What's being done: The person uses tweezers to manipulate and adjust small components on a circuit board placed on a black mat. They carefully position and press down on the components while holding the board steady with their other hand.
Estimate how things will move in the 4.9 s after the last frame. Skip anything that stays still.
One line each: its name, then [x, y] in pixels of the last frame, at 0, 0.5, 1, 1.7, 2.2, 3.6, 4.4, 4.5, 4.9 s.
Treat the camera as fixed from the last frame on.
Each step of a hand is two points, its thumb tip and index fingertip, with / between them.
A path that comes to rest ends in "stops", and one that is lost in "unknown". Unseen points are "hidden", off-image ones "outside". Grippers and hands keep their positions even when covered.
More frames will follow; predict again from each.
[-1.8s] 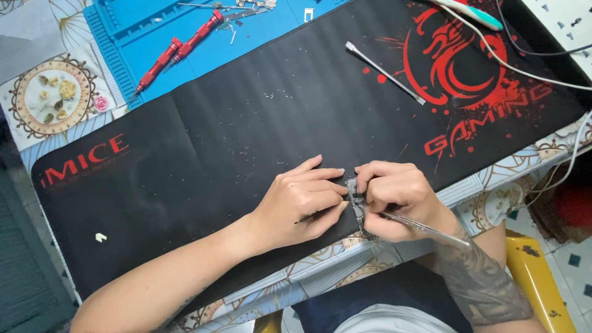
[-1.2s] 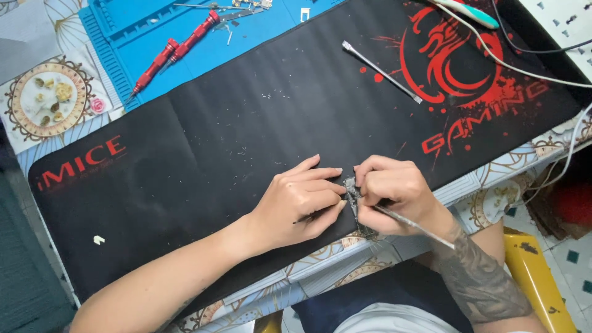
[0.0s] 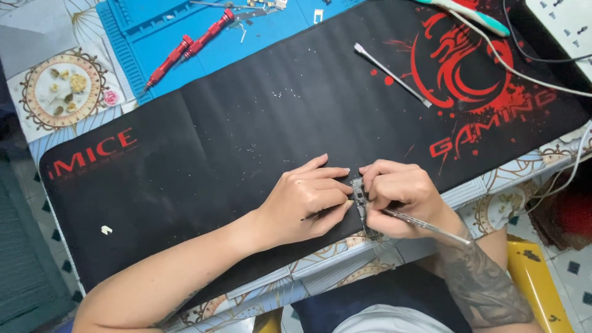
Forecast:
metal tweezers: [422, 224] [421, 224] [421, 224] [420, 223] [420, 224] [407, 223] [380, 176] [369, 165] [352, 127]
small phone circuit board: [361, 201] [361, 201] [362, 201] [362, 201] [362, 201] [363, 204] [330, 160] [324, 149] [320, 147]
thin black pick tool: [320, 213] [319, 213] [319, 214] [319, 212] [319, 213] [319, 211] [298, 187] [293, 174] [296, 174]
left hand: [346, 204]/[346, 210] [346, 203]/[346, 209] [347, 203]/[346, 209] [347, 204]/[347, 208] [347, 204]/[347, 208] [345, 204]/[345, 207] [327, 168]/[326, 170] [322, 162]/[323, 163] [321, 162]/[321, 169]
right hand: [368, 201]/[382, 217] [373, 200]/[387, 217] [371, 199]/[385, 215] [369, 197]/[383, 215] [370, 196]/[385, 215] [378, 196]/[378, 191] [345, 168]/[334, 160] [336, 158]/[329, 150] [324, 112]/[316, 115]

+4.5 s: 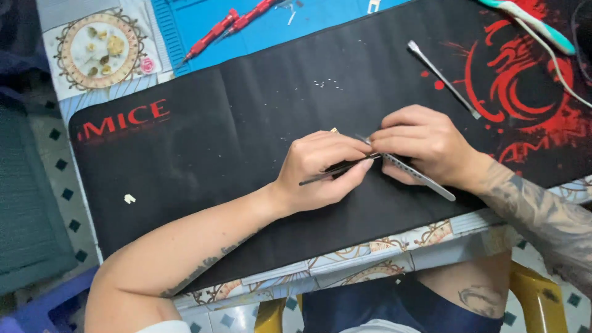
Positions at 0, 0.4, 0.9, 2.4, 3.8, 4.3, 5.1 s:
metal tweezers: [413, 171] [400, 129] [395, 119] [439, 132] [427, 132] stops
right hand: [377, 159]/[370, 150] [372, 109]/[364, 112] [362, 100]/[363, 106] [388, 151]/[412, 143] [382, 151]/[396, 148] [381, 148]/[395, 148] [380, 146]/[395, 148]

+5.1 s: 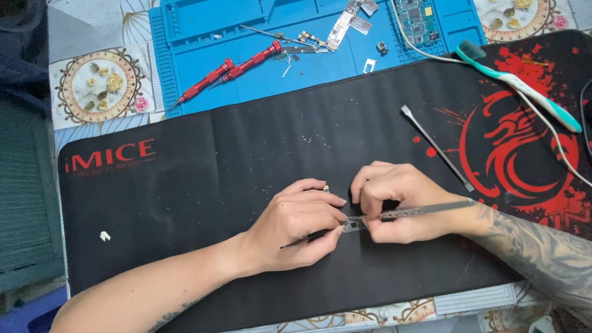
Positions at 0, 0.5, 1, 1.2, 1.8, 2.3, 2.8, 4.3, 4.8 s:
metal tweezers: [412, 212] [412, 210] [411, 209] [418, 205] [421, 207] [421, 213] [421, 212] [423, 208] [427, 217]
left hand: [340, 229]/[337, 236] [340, 228]/[338, 236] [340, 228]/[337, 236] [340, 229]/[337, 236] [340, 226]/[337, 235] [340, 227]/[337, 234] [339, 228]/[338, 235] [342, 230]/[339, 235] [351, 236]/[345, 234]
right hand: [362, 217]/[376, 222] [364, 218]/[377, 224] [366, 215]/[379, 223] [368, 216]/[382, 223] [368, 215]/[385, 223] [371, 219]/[386, 227] [371, 220]/[386, 226] [382, 229]/[391, 233] [395, 245]/[403, 243]

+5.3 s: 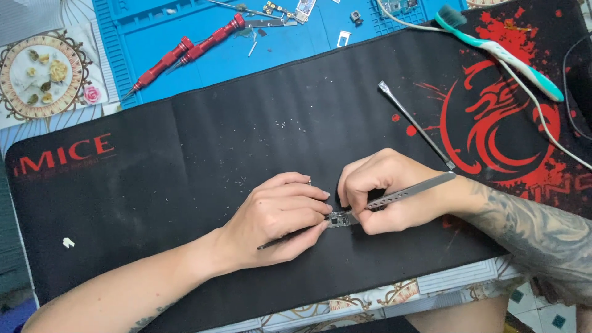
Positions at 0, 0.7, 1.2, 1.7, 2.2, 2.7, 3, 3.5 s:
right hand: [362, 217]/[371, 217] [362, 218]/[372, 218] [361, 218]/[372, 217] [355, 210]/[367, 219] stops

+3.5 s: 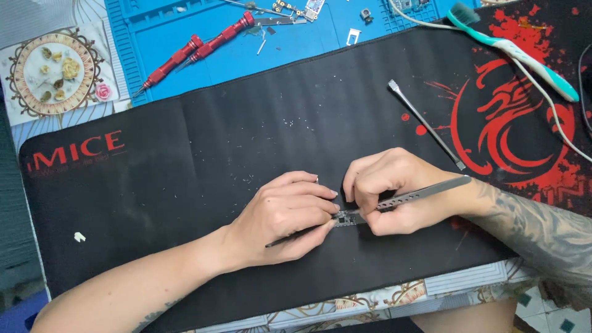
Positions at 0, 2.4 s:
small phone circuit board: [345, 218] [326, 264]
thin black pick tool: [296, 235] [291, 286]
left hand: [331, 223]/[330, 227] [320, 282]/[313, 283]
right hand: [359, 210]/[374, 221] outside

